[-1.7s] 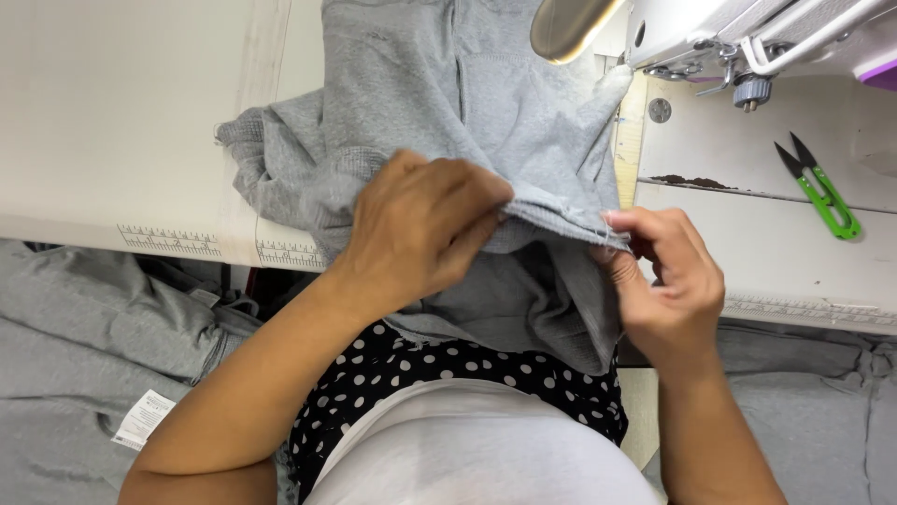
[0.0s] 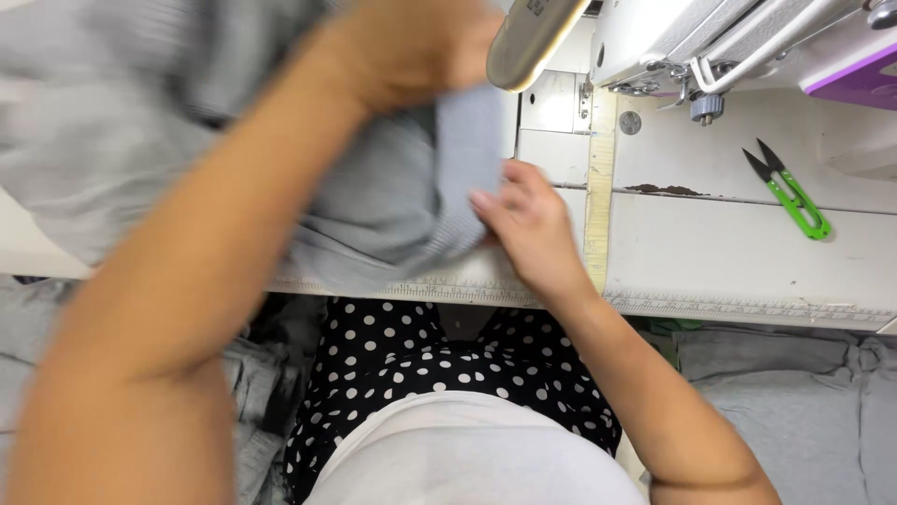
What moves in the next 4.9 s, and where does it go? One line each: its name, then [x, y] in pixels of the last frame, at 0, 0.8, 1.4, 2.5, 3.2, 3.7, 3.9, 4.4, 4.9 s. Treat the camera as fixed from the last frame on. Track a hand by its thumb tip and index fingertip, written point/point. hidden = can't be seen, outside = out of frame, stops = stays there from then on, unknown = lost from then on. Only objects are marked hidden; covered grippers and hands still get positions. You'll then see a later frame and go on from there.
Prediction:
grey knit shorts: [266, 133] [325, 144] [341, 124] [354, 119] [343, 127] [348, 114] [344, 114] [339, 109] [325, 107]
left hand: [528, 86]/[505, 80] [545, 114]/[527, 99] [513, 26]/[514, 83] [528, 99]/[524, 81] [523, 128]/[529, 118] [529, 131]/[506, 123] [524, 133]/[512, 126] [531, 150]/[527, 140] [501, 141]/[501, 106]
right hand: [474, 194]/[492, 171] [534, 234]/[543, 202] [530, 236]/[552, 195] [534, 233]/[558, 182] [557, 197]/[580, 170] [553, 192]/[564, 181] [536, 189]/[543, 183] [554, 189]/[555, 174] [524, 174]/[517, 193]

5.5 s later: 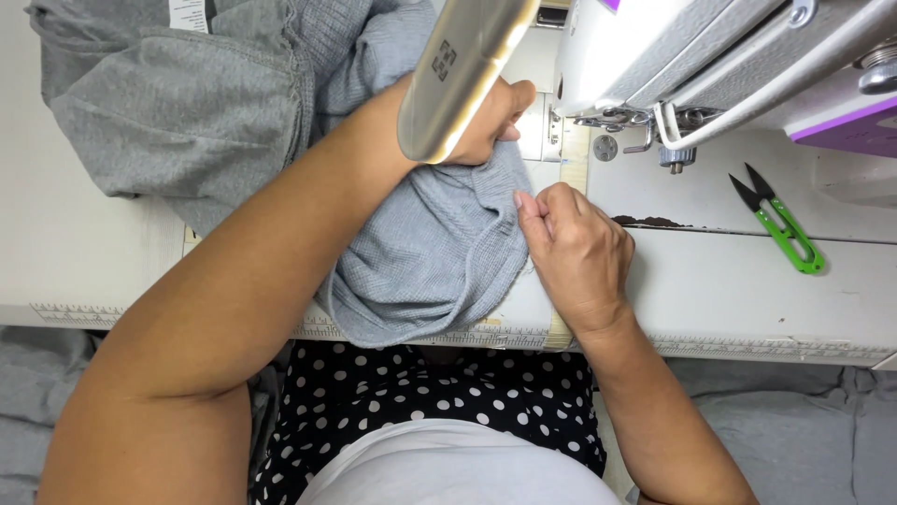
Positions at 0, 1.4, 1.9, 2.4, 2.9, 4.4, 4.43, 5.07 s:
grey knit shorts: [287, 112] [303, 127] [302, 128] [306, 127] [317, 128] [310, 164] [307, 166] [294, 163]
left hand: [504, 140]/[505, 112] [468, 126]/[453, 122] [446, 170]/[436, 170] [443, 162]/[435, 168] [436, 152]/[431, 163] [496, 340]/[494, 264] [492, 319]/[489, 264] [501, 208]/[465, 184]
right hand: [522, 199]/[550, 221] [542, 196]/[532, 168] [536, 199]/[527, 167] [538, 200]/[527, 168] [546, 200]/[535, 168] [578, 208]/[559, 185] [579, 209]/[561, 185] [585, 213]/[585, 185]

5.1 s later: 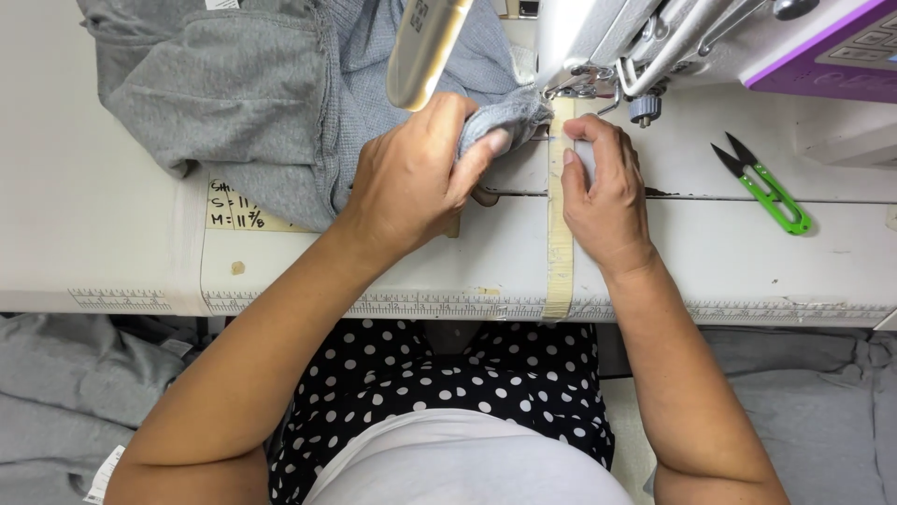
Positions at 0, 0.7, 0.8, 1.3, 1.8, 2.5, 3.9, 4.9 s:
grey knit shorts: [320, 105] [335, 121] [337, 123] [329, 129] [333, 122] [317, 130] [316, 135] [313, 138]
left hand: [497, 139]/[466, 126] [505, 227]/[512, 219] [507, 240]/[517, 230] [509, 247]/[512, 237] [538, 231]/[519, 222] [509, 203]/[513, 187] [513, 175]/[517, 133] [516, 138]/[514, 95]
right hand: [576, 156]/[574, 129] [563, 174]/[540, 158] [560, 180]/[540, 171] [551, 187]/[529, 173] [537, 200]/[528, 191] [548, 199]/[524, 185] [550, 177]/[519, 173] [553, 139]/[522, 134]

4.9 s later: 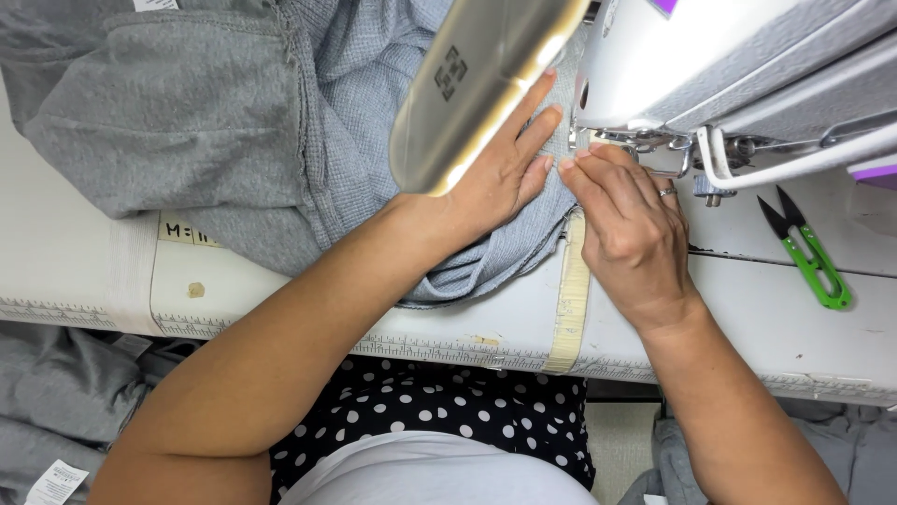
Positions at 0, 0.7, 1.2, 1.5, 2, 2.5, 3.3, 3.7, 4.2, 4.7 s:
grey knit shorts: [301, 140] [298, 157] [276, 133] [311, 156] [305, 155] [321, 146] [322, 152] [319, 149] [319, 141] [311, 139]
left hand: [548, 161]/[554, 108] [458, 253]/[477, 237] [549, 198]/[500, 148] [525, 276]/[555, 308] [568, 316]/[544, 273] [521, 207]/[556, 178] [539, 191]/[555, 161] [539, 181]/[556, 151] [539, 164]/[556, 135] [529, 222]/[520, 209]
right hand: [599, 178]/[562, 167] [596, 185]/[575, 173] [596, 181]/[594, 157] [613, 202]/[584, 182] [570, 242]/[558, 233] [580, 231]/[559, 227] [581, 216]/[559, 209] [582, 208]/[560, 199] [592, 191]/[567, 180] [591, 185]/[581, 168]

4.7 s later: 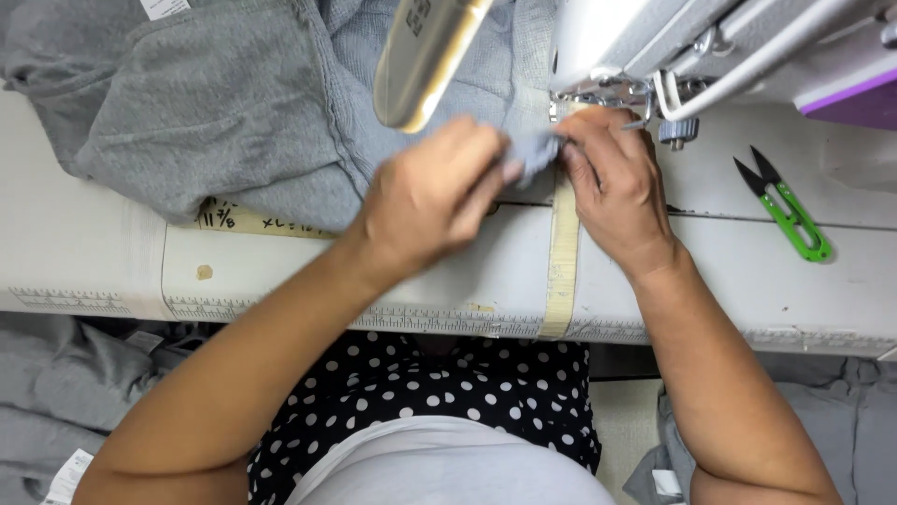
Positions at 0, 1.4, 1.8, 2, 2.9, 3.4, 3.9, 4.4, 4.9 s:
grey knit shorts: [311, 109] [317, 100] [321, 98] [321, 100] [292, 189] stops
left hand: [509, 173]/[501, 162] [524, 182]/[532, 160] [525, 178]/[537, 151] [523, 176]/[534, 152] [439, 209]/[466, 164] [492, 265]/[460, 171] [507, 273]/[485, 168] [508, 283]/[483, 164] [507, 311]/[484, 163]
right hand: [567, 144]/[556, 129] [546, 197]/[541, 183] [558, 190]/[547, 176] [582, 190]/[553, 177] [482, 226]/[461, 211] [505, 248]/[446, 214] [540, 235]/[509, 226] [544, 228]/[519, 224] [545, 227]/[519, 224]

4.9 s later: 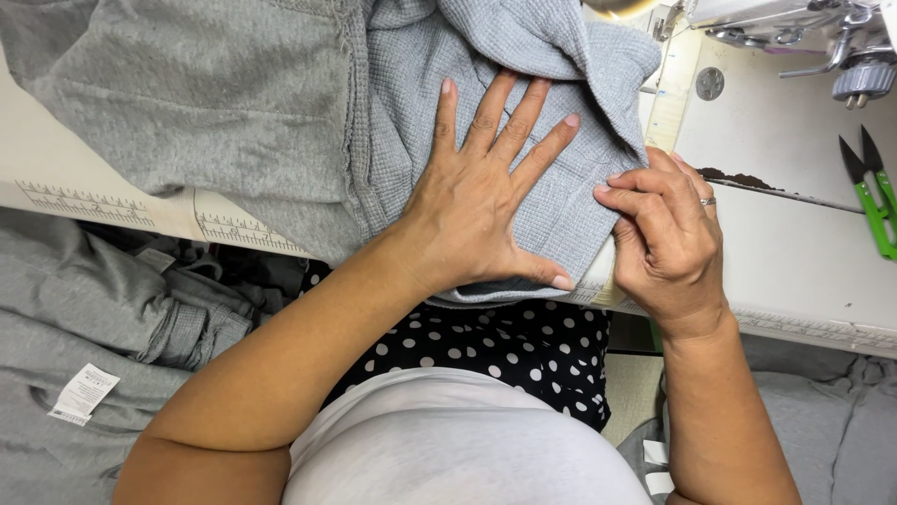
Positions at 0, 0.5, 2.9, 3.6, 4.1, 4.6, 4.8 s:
grey knit shorts: [350, 123] [350, 132] [56, 16] [357, 133] [357, 151] [351, 147] [350, 147]
green thread snips: [873, 196] [873, 196] [873, 196] [792, 235] [642, 225] [632, 242] [644, 256]
left hand: [568, 287]/[574, 118] [573, 285]/[575, 114] outside [574, 198]/[560, 211] [572, 198]/[576, 197] [564, 197]/[566, 197] [564, 202]/[569, 205]
right hand: [628, 201]/[604, 194] [593, 266]/[562, 243] [713, 268]/[710, 244] [822, 248]/[813, 223] [595, 211]/[593, 216] [604, 214]/[600, 216] [615, 247]/[661, 218]

